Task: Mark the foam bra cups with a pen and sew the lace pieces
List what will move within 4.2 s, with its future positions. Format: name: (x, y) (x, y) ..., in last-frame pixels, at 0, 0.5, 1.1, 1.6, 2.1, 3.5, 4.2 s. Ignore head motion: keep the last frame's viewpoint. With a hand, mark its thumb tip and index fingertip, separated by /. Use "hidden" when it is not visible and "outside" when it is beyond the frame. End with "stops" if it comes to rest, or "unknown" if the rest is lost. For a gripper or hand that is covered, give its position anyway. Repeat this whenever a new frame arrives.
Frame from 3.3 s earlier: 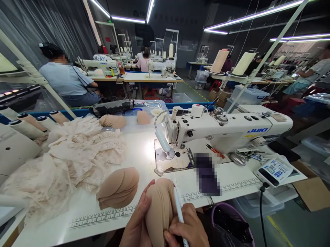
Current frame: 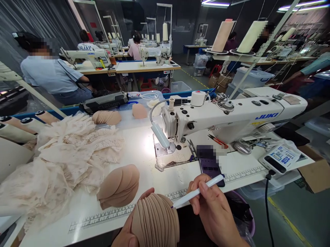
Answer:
white marking pen: (198, 191) (195, 194) (198, 194) (194, 198) (194, 198) (189, 203) (187, 204)
left hand: (133, 238)/(153, 191) (135, 240)/(153, 192) (136, 239)/(152, 191) (137, 243)/(154, 192) (140, 239)/(155, 192) (141, 241)/(155, 192) (143, 240)/(155, 193)
right hand: (201, 180)/(192, 194) (198, 183)/(189, 196) (200, 184)/(193, 197) (197, 189)/(189, 202) (197, 189)/(188, 201) (191, 195)/(181, 206) (188, 197)/(179, 207)

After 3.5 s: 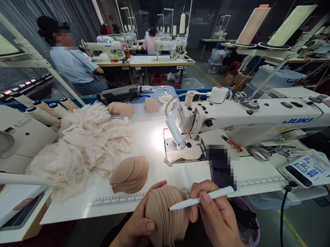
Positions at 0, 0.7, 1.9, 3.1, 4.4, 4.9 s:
white marking pen: (201, 199) (199, 200) (199, 202) (185, 188) (205, 181) (204, 180)
stack of beige foam bra cups: (167, 214) (167, 214) (166, 215) (173, 207) hidden hidden
left hand: (151, 226)/(164, 184) (152, 226)/(164, 184) (153, 230)/(165, 184) (178, 228)/(168, 169) unknown
right hand: (205, 191)/(192, 200) (201, 193)/(189, 201) (200, 197)/(188, 204) (175, 214)/(174, 187) (208, 173)/(195, 181) (207, 167)/(199, 182)

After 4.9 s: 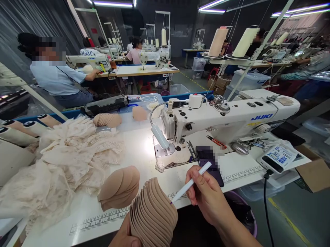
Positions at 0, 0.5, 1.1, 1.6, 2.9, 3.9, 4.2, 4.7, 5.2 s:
white marking pen: (191, 183) (193, 184) (190, 190) (189, 194) (186, 199) (183, 203) (181, 208) (181, 208) (177, 217)
right hand: (191, 169)/(187, 185) (191, 172)/(187, 188) (187, 177)/(184, 193) (185, 181)/(183, 199) (181, 188)/(179, 206) (179, 195)/(176, 211) (176, 198)/(174, 214) (175, 203)/(173, 218) (174, 206)/(171, 223)

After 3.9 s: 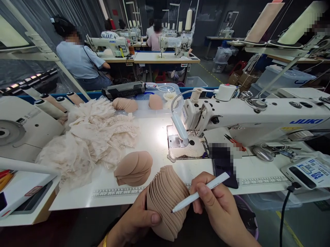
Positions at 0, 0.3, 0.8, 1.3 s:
white marking pen: (200, 193) (197, 197) (197, 197) (193, 204)
left hand: (159, 220)/(171, 176) (159, 220)/(172, 177) (161, 217)/(173, 177) (163, 220)/(176, 181)
right hand: (196, 184)/(191, 199) (194, 187)/(188, 200) (192, 191)/(187, 204) (193, 193)/(185, 208)

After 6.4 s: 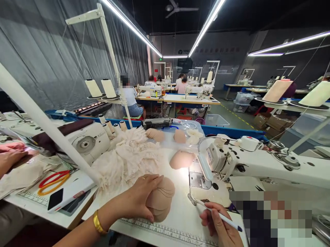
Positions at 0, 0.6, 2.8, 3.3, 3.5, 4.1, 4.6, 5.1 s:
white marking pen: (219, 215) (180, 202) (212, 230) (211, 246) (214, 242) outside (213, 218) (217, 226)
stack of beige foam bra cups: (160, 198) (165, 208) outside outside outside outside outside outside
left hand: (152, 221)/(164, 179) (156, 214)/(167, 189) (179, 238)/(186, 214) (180, 242)/(188, 231) outside/(188, 231) (191, 238)/(186, 219) (185, 228)/(195, 224) (184, 224)/(204, 234)
right hand: (213, 207)/(204, 207) (172, 203)/(169, 192) (218, 241)/(199, 218) outside/(199, 229) (215, 240)/(203, 224) outside/(219, 231) (227, 220)/(210, 209) (223, 223)/(207, 217)

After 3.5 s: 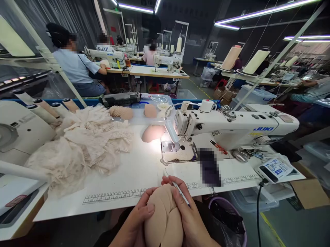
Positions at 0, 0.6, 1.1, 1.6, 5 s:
white marking pen: (177, 189) (193, 190) (177, 173) (179, 177) hidden
stack of beige foam bra cups: (163, 218) (168, 212) (165, 212) (165, 215) hidden
left hand: (153, 203)/(159, 189) (158, 194)/(156, 181) (153, 189)/(163, 182) (153, 187)/(171, 186) unknown
right hand: (177, 187)/(170, 180) (176, 193)/(180, 180) (186, 171)/(175, 168) (183, 173)/(173, 173) unknown

